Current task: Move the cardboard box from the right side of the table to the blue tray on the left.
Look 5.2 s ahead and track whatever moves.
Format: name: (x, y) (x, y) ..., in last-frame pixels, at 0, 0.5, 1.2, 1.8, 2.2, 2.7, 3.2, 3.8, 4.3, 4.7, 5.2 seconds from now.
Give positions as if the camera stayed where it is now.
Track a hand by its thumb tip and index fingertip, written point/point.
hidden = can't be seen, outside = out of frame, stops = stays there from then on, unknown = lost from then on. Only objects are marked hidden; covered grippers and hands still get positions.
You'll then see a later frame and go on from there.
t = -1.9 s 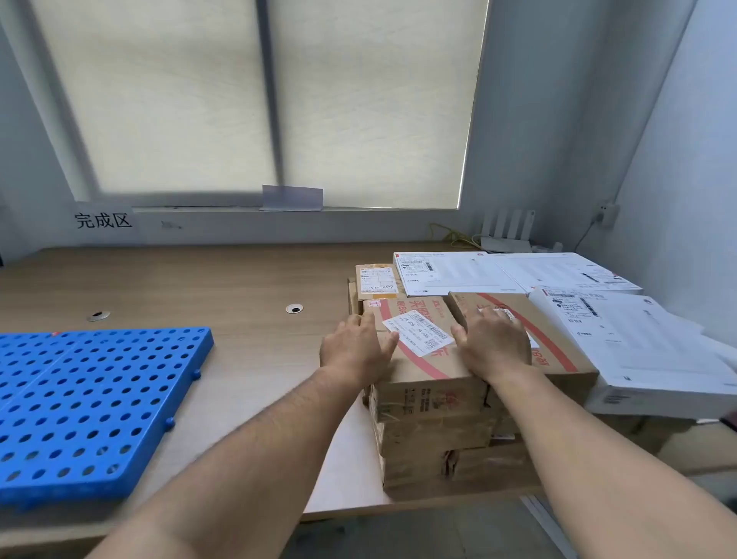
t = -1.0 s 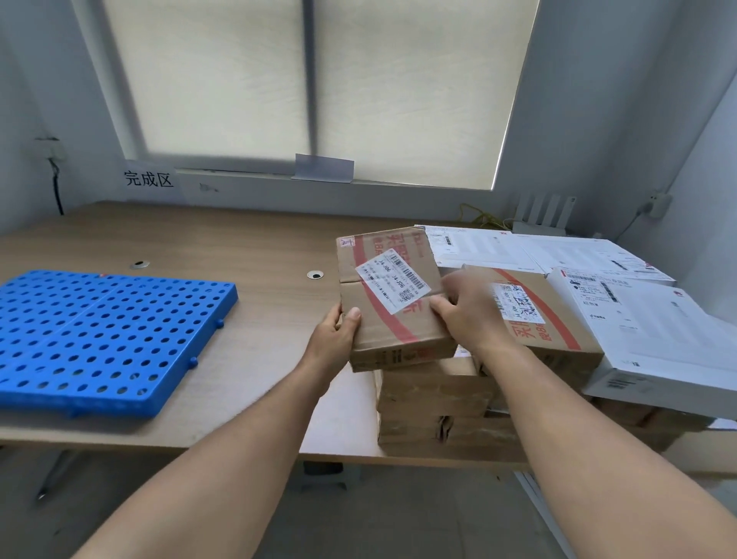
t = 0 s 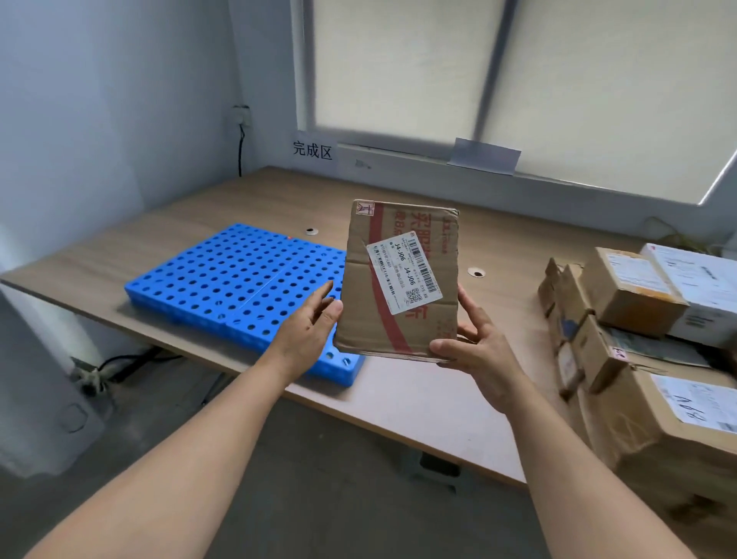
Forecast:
cardboard box with red stripe and slanted label: (400, 279) (296, 262) (248, 233) (245, 236) (229, 225) stops
left hand: (338, 299)/(331, 278) (222, 299)/(212, 270) (196, 253)/(189, 232) (195, 247)/(195, 226) (193, 241)/(202, 220) (200, 242)/(208, 220) (194, 243)/(203, 221) (186, 203)/(187, 191) (248, 242)/(253, 232) (323, 297)/(332, 280) (471, 371)/(484, 345)
right hand: (428, 351)/(452, 284) (313, 313)/(338, 265) (244, 256)/(283, 241) (244, 257)/(264, 237) (230, 242)/(250, 228) (231, 237)/(243, 234) (227, 240)/(238, 236) (227, 221)/(246, 216) (275, 254)/(289, 248) (353, 314)/(372, 306) (512, 416)/(538, 413)

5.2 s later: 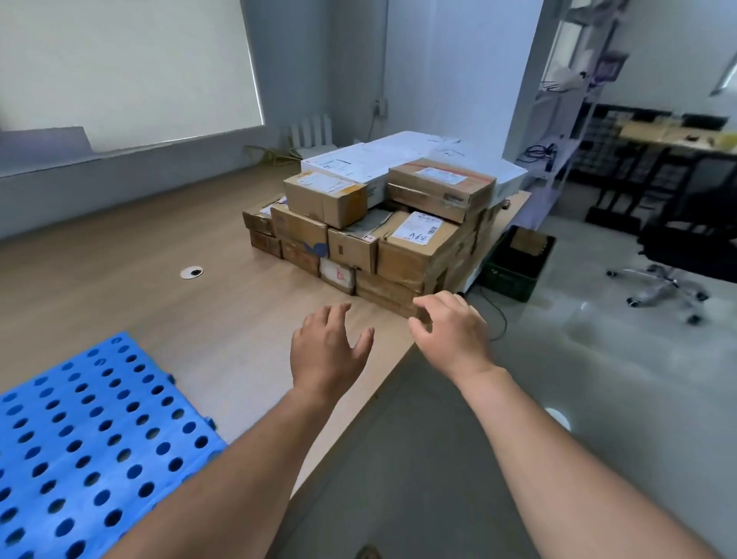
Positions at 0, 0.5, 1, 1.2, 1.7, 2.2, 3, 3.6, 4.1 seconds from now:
cardboard box with red stripe and handwritten label: (440, 189) (440, 189) (440, 189) (440, 189) (432, 192) (441, 178) (392, 204) (236, 336) (53, 435)
left hand: (369, 322)/(346, 299) (439, 220)/(415, 204) (450, 182)/(418, 177) (458, 174)/(426, 180) (442, 184)/(424, 190) (456, 192)/(434, 179) (389, 250)/(352, 236) (232, 478)/(135, 481) outside
right hand: (416, 316)/(416, 301) (471, 228)/(473, 218) (482, 179)/(487, 167) (482, 171)/(486, 163) (470, 176)/(463, 186) (482, 187)/(470, 171) (450, 230)/(436, 185) (334, 355)/(306, 294) (183, 432)/(143, 372)

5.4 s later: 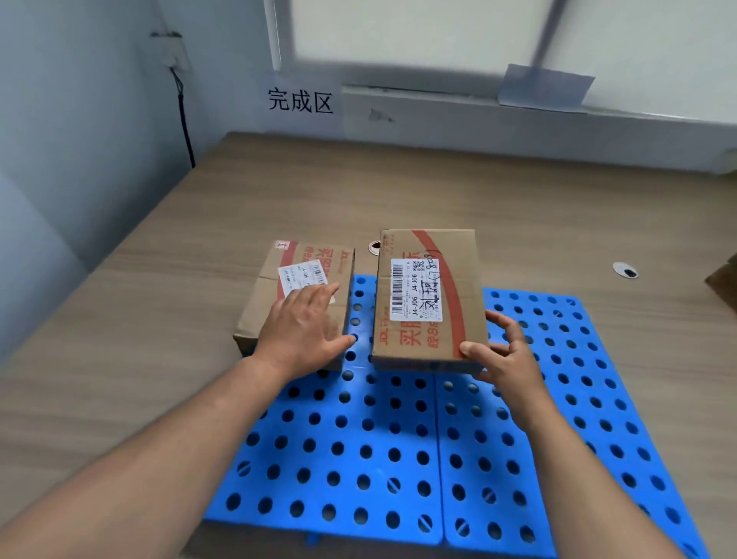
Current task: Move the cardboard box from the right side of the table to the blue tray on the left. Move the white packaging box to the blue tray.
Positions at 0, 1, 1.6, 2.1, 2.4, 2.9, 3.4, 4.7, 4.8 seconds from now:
cardboard box with red stripe and handwritten label: (428, 297) (401, 306) (387, 303) stops
left hand: (358, 331)/(337, 274) (357, 345)/(353, 295) (466, 358)/(445, 326) outside outside outside outside outside outside
right hand: (462, 344)/(479, 312) (430, 335)/(443, 314) (563, 376)/(565, 343) outside outside outside outside outside outside

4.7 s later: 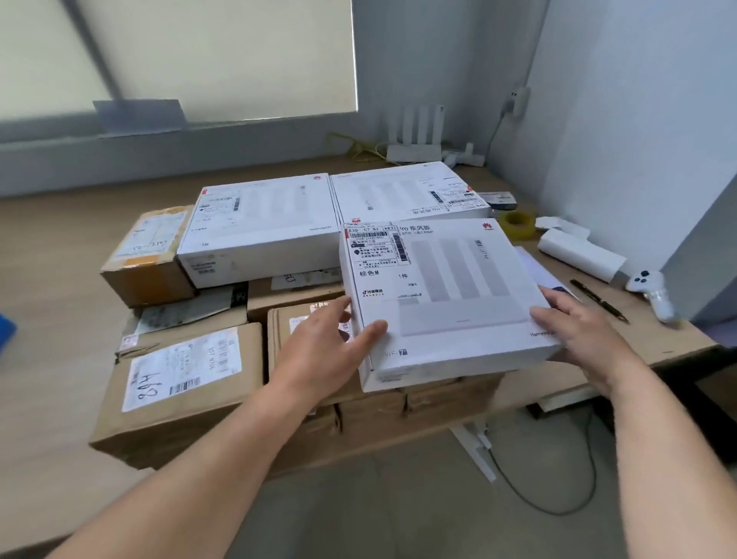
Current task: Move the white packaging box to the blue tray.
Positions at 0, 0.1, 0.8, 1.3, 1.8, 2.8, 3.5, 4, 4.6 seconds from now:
white Huawei router box: (447, 294) (448, 295) (339, 249) outside outside outside outside outside outside
left hand: (385, 319)/(356, 289) (388, 325)/(367, 292) (242, 382)/(196, 265) outside outside outside outside outside outside
right hand: (530, 308)/(525, 288) (532, 314)/(524, 289) (428, 339)/(459, 250) (39, 382)/(55, 302) outside outside outside outside outside

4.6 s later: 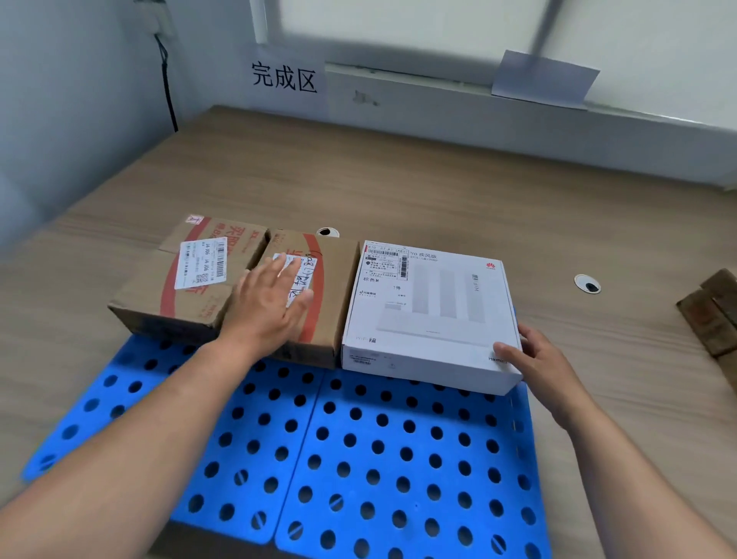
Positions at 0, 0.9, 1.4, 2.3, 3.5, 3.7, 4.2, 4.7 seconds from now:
left hand: (310, 287)/(293, 254) (276, 297)/(250, 269) (345, 283)/(318, 242) outside outside outside outside outside
right hand: (496, 346)/(502, 322) (500, 358)/(516, 331) (526, 347)/(549, 322) outside outside outside outside outside

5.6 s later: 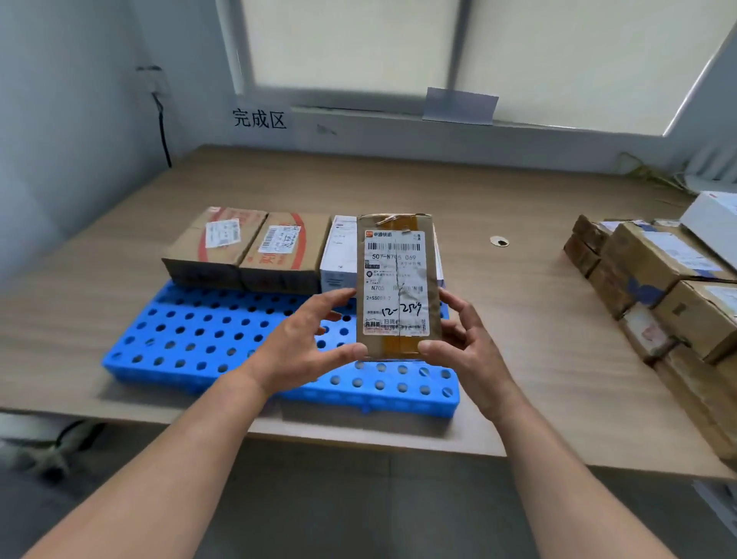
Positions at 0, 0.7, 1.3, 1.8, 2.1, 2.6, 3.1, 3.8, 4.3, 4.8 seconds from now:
small cardboard box with orange tape: (396, 287) (208, 306) (152, 309) (156, 310) (156, 308) (156, 308) (156, 308) hidden hidden hidden
left hand: (363, 346)/(355, 286) (131, 349)/(143, 303) (122, 357)/(112, 311) (115, 355)/(113, 313) (118, 346)/(97, 306) (184, 348)/(171, 330) (478, 366)/(444, 339) outside outside outside
right hand: (420, 349)/(431, 292) (219, 346)/(235, 302) (147, 330)/(180, 302) (142, 328)/(179, 306) (144, 323)/(188, 305) (259, 326)/(260, 301) (522, 389)/(526, 357) outside outside outside

